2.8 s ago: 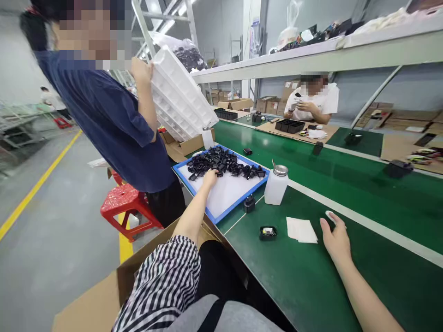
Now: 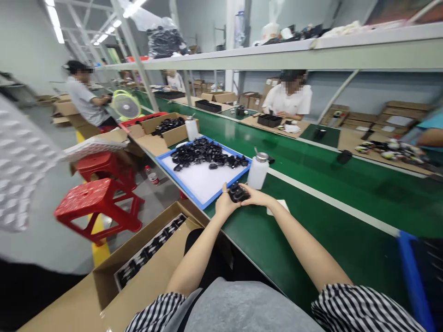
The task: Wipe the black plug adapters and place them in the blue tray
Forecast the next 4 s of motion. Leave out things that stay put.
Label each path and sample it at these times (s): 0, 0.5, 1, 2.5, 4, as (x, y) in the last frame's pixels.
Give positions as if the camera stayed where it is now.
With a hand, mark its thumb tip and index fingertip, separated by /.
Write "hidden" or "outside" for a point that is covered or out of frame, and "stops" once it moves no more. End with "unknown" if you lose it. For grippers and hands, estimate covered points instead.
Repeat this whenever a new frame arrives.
black plug adapter body: (239, 196) (319, 263) hidden hidden hidden
black plug adapter: (235, 189) (328, 252) hidden hidden hidden
black plug adapter body: (271, 161) (271, 161) (271, 161) (271, 161) (254, 216)
black pronged adapter cover: (239, 195) (343, 276) hidden hidden hidden
left hand: (243, 203)/(226, 181) (311, 258)/(316, 233) (301, 247)/(299, 233) (269, 235)/(272, 233) (252, 218)/(254, 208)
right hand: (240, 204)/(235, 182) (312, 259)/(340, 243) unknown

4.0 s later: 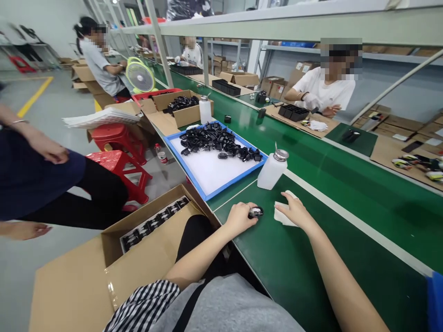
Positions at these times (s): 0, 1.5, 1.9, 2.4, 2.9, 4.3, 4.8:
black plug adapter body: (255, 212) (248, 209) (253, 202) (250, 206) (252, 206) hidden hidden
black pronged adapter cover: hidden (239, 164) (255, 204) (250, 210) (249, 209) hidden hidden
left hand: (257, 220)/(260, 209) (239, 163)/(238, 163) (253, 207)/(254, 202) (250, 217)/(250, 204) (250, 218)/(249, 207) unknown
right hand: (275, 204)/(280, 193) (249, 217)/(244, 205) (253, 209)/(250, 199) (252, 212)/(247, 206) (253, 216)/(250, 207) unknown

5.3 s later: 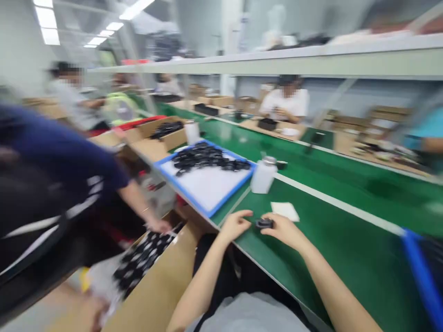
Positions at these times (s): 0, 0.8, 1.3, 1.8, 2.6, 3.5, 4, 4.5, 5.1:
black plug adapter body: (265, 223) outside hidden hidden hidden hidden hidden hidden hidden
black plug adapter body: (281, 165) (281, 165) (281, 165) (318, 184) (254, 217) (256, 217) (262, 223) stops
black pronged adapter cover: hidden hidden hidden hidden hidden hidden hidden (240, 164) (268, 197)
left hand: (251, 224)/(252, 214) (253, 218)/(250, 215) (250, 217)/(252, 217) (214, 229)/(216, 229) (264, 227)/(251, 200) (268, 225)/(254, 210) (237, 179)/(235, 176) (245, 168)/(244, 166) (264, 199)/(269, 195)
right hand: (265, 231)/(263, 224) outside unknown

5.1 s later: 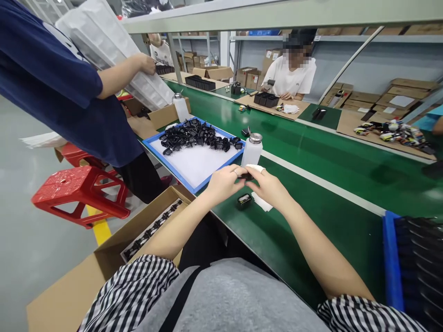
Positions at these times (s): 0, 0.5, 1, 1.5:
black pronged adapter cover: (247, 176) (244, 198) stops
left hand: (243, 177)/(248, 174) (244, 210)/(239, 196) (240, 206)/(240, 194) (244, 206)/(242, 197)
right hand: (248, 182)/(242, 168) (247, 199)/(243, 195) (245, 200)/(241, 196) (247, 205)/(243, 198)

